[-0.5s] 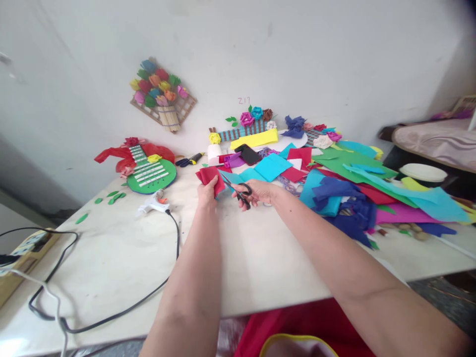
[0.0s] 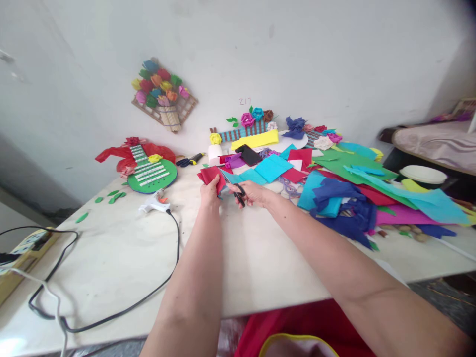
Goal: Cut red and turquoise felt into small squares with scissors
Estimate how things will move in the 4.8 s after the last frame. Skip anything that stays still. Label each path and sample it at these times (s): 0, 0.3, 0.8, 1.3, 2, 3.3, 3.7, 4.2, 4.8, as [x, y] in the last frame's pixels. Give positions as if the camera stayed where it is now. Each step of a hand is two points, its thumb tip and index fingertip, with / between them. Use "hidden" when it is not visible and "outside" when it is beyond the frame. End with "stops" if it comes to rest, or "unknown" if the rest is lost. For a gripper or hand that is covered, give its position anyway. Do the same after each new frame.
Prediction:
right hand: [227, 183]/[231, 195] [226, 184]/[230, 194] [224, 185]/[231, 196] [224, 186]/[231, 194] [224, 185]/[230, 195] [225, 185]/[233, 190] [225, 190]/[227, 179] [228, 181]/[230, 193] [228, 181]/[232, 191]

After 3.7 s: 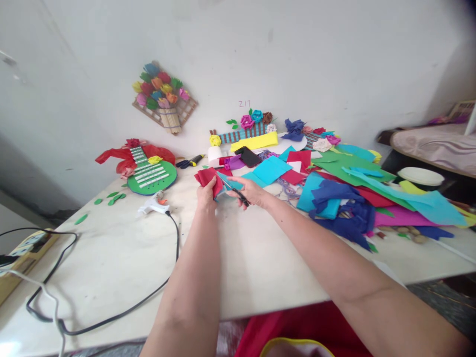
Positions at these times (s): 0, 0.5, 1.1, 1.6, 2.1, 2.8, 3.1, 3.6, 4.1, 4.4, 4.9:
right hand: [225, 192]/[226, 180] [227, 182]/[229, 194] [228, 182]/[232, 193] [227, 184]/[231, 193] [227, 183]/[232, 193] [226, 183]/[233, 192] [227, 184]/[233, 192] [227, 185]/[232, 193] [228, 183]/[232, 192] [231, 181]/[229, 188] [232, 179]/[232, 191]

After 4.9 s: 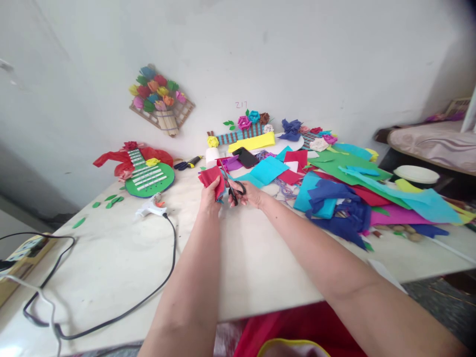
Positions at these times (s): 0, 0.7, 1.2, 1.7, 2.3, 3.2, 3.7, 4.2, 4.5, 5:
black-handled scissors: [232, 187] [237, 189] [258, 180] [256, 189] [262, 192] [262, 192] [262, 192] [262, 192] [262, 192] [257, 189]
left hand: [220, 177]/[218, 179] [217, 177]/[215, 177] [215, 178]/[213, 178] [215, 177]/[214, 177] [216, 178]/[214, 177] [218, 179]/[215, 178] [214, 177]/[213, 177] [216, 178]/[215, 179] [214, 178]/[212, 178] [210, 178]/[209, 179]
right hand: [228, 181]/[228, 193] [232, 188]/[234, 194] [252, 183]/[258, 187] [259, 193]/[261, 188] [228, 182]/[223, 183] [222, 185]/[222, 188] [222, 186]/[225, 189] [224, 187]/[229, 191] [238, 181]/[240, 181] unknown

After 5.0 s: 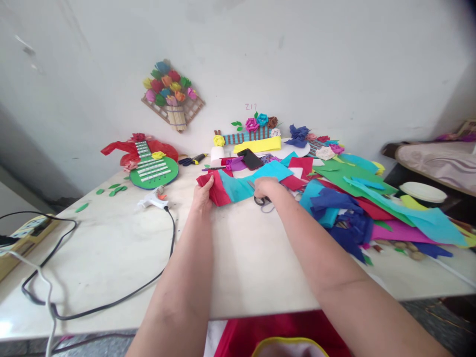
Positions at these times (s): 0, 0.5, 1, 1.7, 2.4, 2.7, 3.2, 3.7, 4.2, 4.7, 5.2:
black-handled scissors: [262, 190] [256, 185] [246, 177] [247, 179] [250, 180] [248, 181] [240, 184] [238, 186] stops

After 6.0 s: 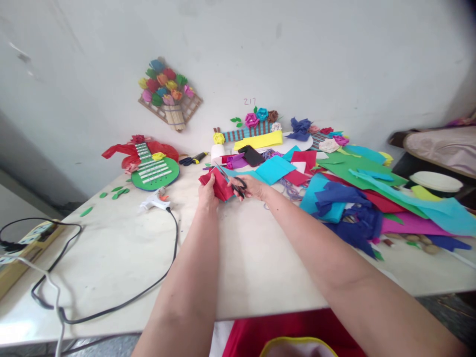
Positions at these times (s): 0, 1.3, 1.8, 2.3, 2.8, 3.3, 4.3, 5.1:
black-handled scissors: [235, 185] [235, 185] [235, 183] [236, 182] [235, 182] [235, 182] [243, 169] [259, 186]
right hand: [228, 180]/[229, 188] [225, 184]/[233, 187] [228, 179]/[232, 182] [228, 178]/[233, 179] [228, 178]/[233, 179] [227, 179]/[233, 178] [238, 172]/[244, 173] [261, 189]/[263, 184]

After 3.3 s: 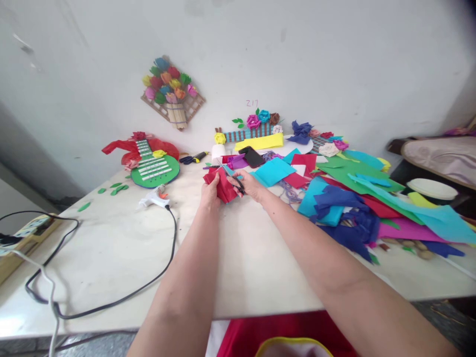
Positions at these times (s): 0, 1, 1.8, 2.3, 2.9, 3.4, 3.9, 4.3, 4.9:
black-handled scissors: [236, 182] [244, 169] [259, 187] hidden hidden hidden hidden hidden hidden
stacked red and turquoise felt: [222, 184] [218, 183] [209, 183] [221, 184] [226, 182] [229, 179] stops
left hand: [219, 173]/[218, 174] [213, 173]/[212, 173] [206, 173]/[205, 173] [218, 172]/[217, 172] [223, 179]/[221, 178] [221, 178]/[221, 180] stops
right hand: [228, 179]/[233, 178] [239, 173]/[244, 174] [261, 190]/[262, 185] [223, 174]/[231, 183] [233, 176]/[241, 181] [235, 174]/[244, 177] [237, 174]/[246, 177] stops

